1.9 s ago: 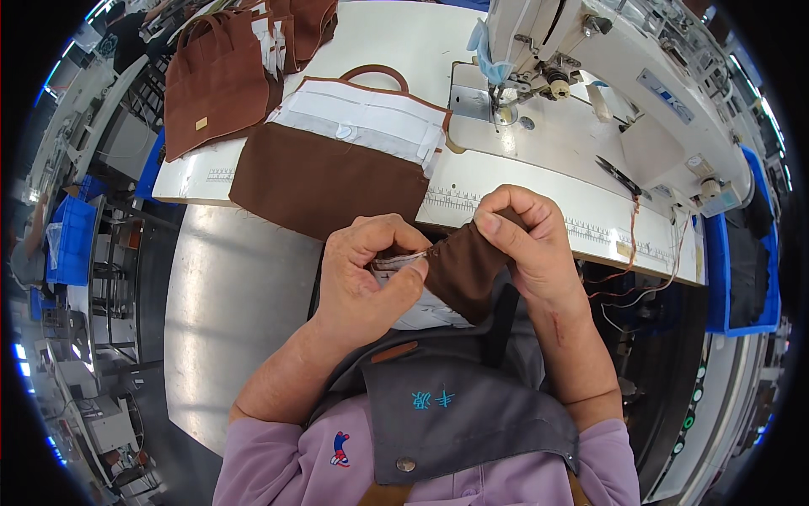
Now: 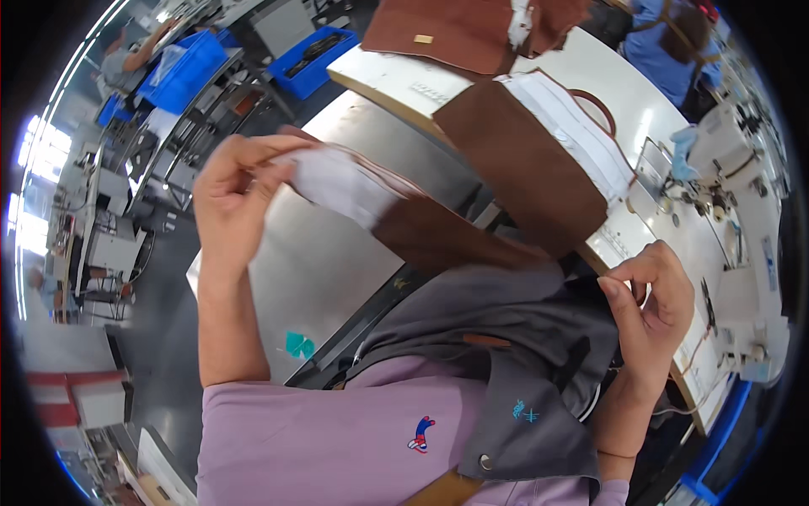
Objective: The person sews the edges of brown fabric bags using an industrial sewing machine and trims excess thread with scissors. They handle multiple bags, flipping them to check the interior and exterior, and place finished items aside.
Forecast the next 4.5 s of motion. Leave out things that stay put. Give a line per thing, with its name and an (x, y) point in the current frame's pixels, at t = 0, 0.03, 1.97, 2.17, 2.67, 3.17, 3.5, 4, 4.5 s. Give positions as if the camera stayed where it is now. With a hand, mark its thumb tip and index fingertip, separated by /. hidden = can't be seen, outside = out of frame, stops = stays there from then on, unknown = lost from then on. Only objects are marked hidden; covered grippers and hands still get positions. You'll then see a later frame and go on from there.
brown bag panel with lining: (398, 213) (371, 205) hidden hidden hidden hidden hidden hidden hidden
brown bag panel with lining and gold tag: (537, 158) (537, 158) (537, 158) (553, 161) (585, 167) (572, 155) (564, 148) (554, 140) (541, 168)
left hand: (296, 173)/(286, 170) (267, 163)/(257, 164) (580, 186)/(585, 133) (575, 214)/(593, 155) (498, 244)/(566, 200) (490, 209)/(523, 161) (507, 178)/(524, 128) (504, 144)/(512, 99) (492, 119)/(494, 85)
right hand: (598, 282)/(614, 279) (593, 275)/(608, 273) (660, 292)/(659, 297) (644, 276)/(645, 284) (643, 275)/(648, 281) (644, 274)/(648, 282) (643, 272)/(647, 281) (645, 276)/(647, 282) (648, 280)/(649, 286)

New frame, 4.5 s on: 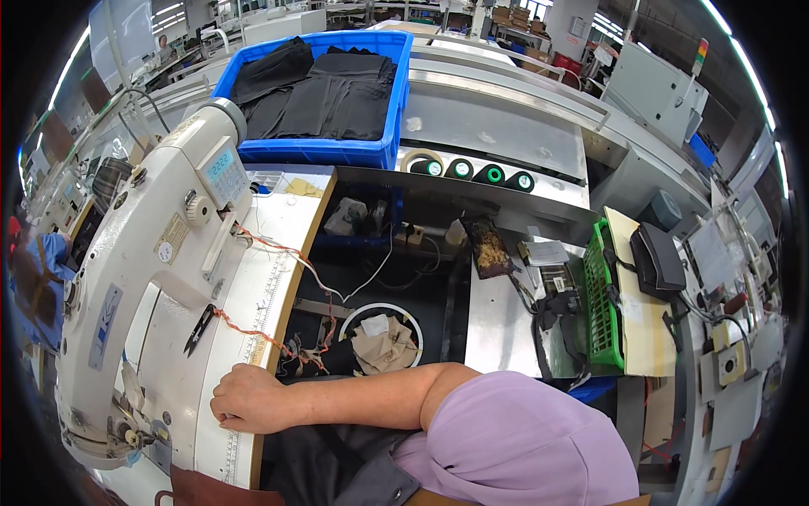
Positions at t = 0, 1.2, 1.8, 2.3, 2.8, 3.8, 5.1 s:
brown bag panel with lining and gold tag: (215, 491) hidden hidden (204, 503) outside outside outside
right hand: (228, 423)/(230, 420) (227, 427)/(231, 421) (226, 428)/(228, 420) (232, 431)/(231, 420) (239, 414)/(234, 407) (212, 457)/(205, 463) (202, 454)/(194, 454)

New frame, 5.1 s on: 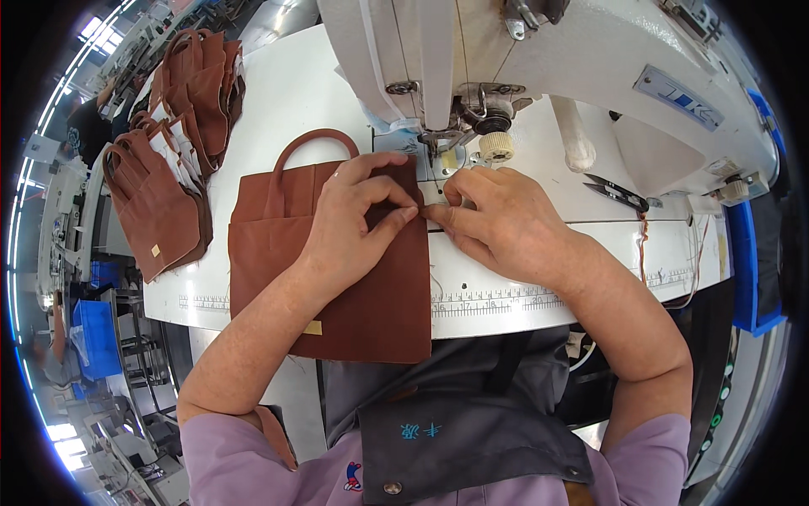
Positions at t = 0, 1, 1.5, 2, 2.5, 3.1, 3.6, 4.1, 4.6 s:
brown bag panel with lining and gold tag: (331, 259) (348, 222) (347, 218) (349, 219) (347, 218) stops
left hand: (408, 219)/(401, 203) (429, 191)/(420, 157) (427, 191)/(420, 158) (430, 199)/(418, 157) (421, 173)/(413, 142) (415, 167)/(410, 160) (417, 159)/(413, 145) (418, 169)/(418, 148) (424, 190)/(423, 154)
right hand: (449, 228)/(441, 216) (459, 207)/(451, 173) (464, 188)/(455, 166) (461, 195)/(446, 177) (463, 192)/(451, 174) (461, 193)/(458, 178) (464, 189)/(456, 168) (466, 184)/(458, 167) (463, 189)/(448, 161)

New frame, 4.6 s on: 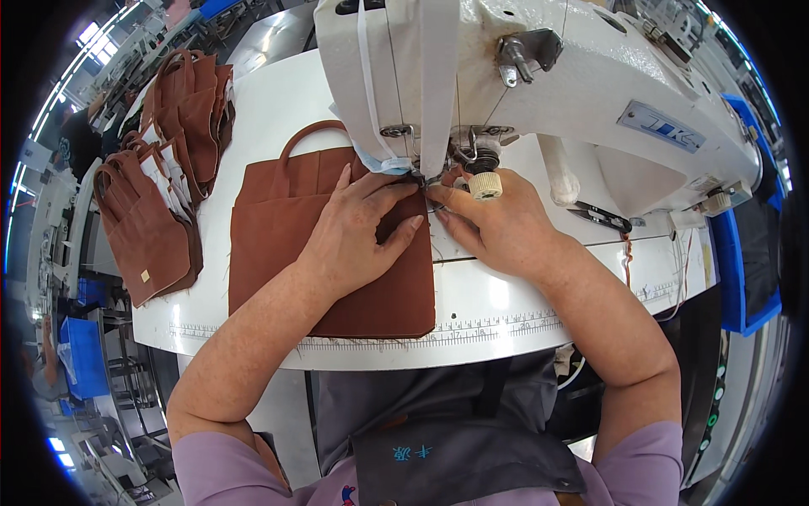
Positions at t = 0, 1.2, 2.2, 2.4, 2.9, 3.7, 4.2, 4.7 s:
brown bag panel with lining and gold tag: (334, 245) (326, 232) (329, 228) (329, 228) (327, 226) (336, 229) stops
left hand: (412, 221)/(411, 186) (413, 209)/(411, 181) (407, 199)/(405, 171) (407, 199)/(404, 171) (403, 217)/(400, 176) (360, 213)/(350, 230) (390, 268)/(420, 204) (372, 263)/(410, 219)
right hand: (450, 219)/(435, 193) (449, 216)/(441, 193) (457, 206)/(447, 190) (461, 203)/(446, 185) (457, 213)/(449, 200) (445, 235)/(434, 208) (437, 249)/(432, 228) (445, 246)/(433, 226)

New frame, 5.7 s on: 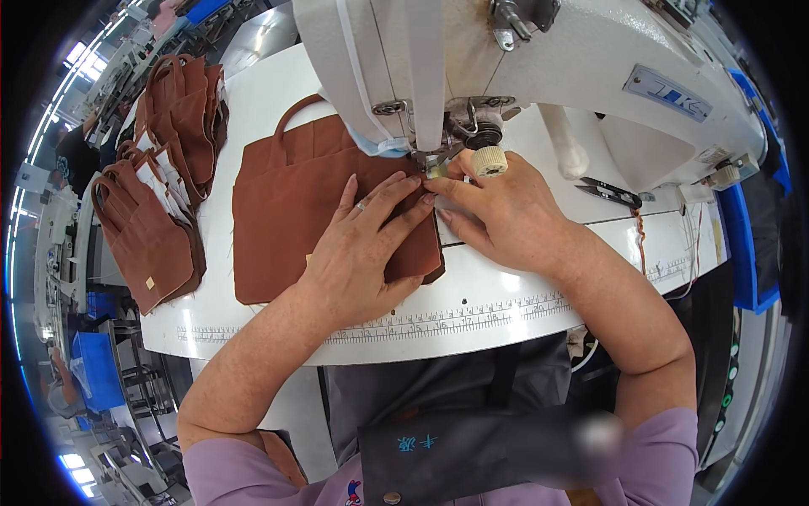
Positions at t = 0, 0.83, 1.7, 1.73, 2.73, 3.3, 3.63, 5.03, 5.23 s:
brown bag panel with lining and gold tag: (331, 209) (334, 198) (327, 190) (327, 191) (325, 193) (316, 157) (313, 148) (337, 274) (340, 278)
left hand: (401, 269)/(430, 200) (410, 256)/(413, 249) (396, 221)/(396, 222) (396, 221)/(396, 221) (389, 256)/(424, 245) (385, 195)/(418, 187) (374, 175)/(410, 166) (415, 218)/(422, 176) (420, 212)/(419, 175)
right hand: (451, 215)/(439, 189) (470, 246)/(460, 243) (440, 234)/(437, 212) (439, 232)/(437, 212) (450, 247)/(445, 237) (453, 212)/(437, 186) (453, 211)/(438, 184) (455, 200)/(448, 181) (453, 196)/(452, 182)

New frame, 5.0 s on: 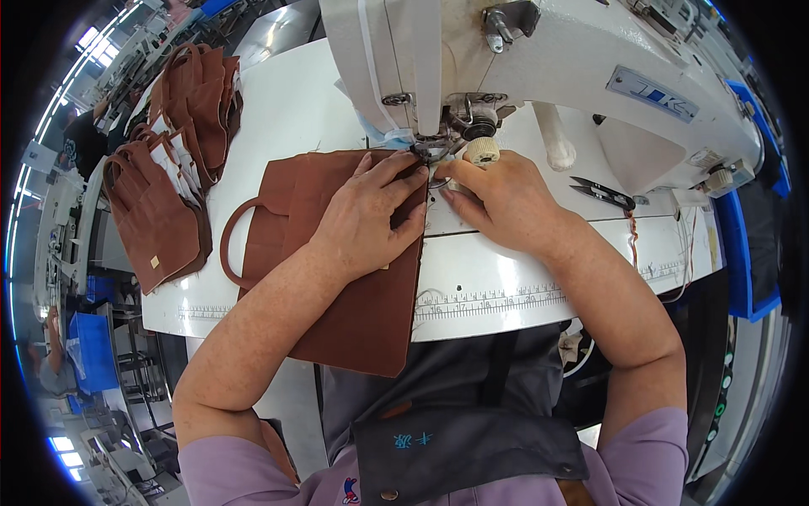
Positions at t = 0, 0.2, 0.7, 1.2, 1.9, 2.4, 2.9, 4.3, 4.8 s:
brown bag panel with lining and gold tag: (339, 259) (341, 264) (347, 265) (346, 270) (349, 272) (351, 270) (349, 271) (344, 217) (340, 179)
left hand: (416, 209)/(425, 171) (421, 204)/(422, 170) (438, 332)/(429, 237) (402, 355)/(407, 322) (412, 358)/(421, 337) (407, 350)/(419, 329) (384, 335)/(396, 314) (417, 266)/(436, 227) (409, 198)/(414, 165)
right hand: (454, 194)/(449, 176) (453, 190)/(452, 177) (466, 323)/(474, 317) (421, 351)/(406, 340) (421, 349)/(413, 362) (426, 366)/(428, 370) (441, 357)/(438, 353) (454, 311)/(453, 302) (446, 244)/(458, 242)

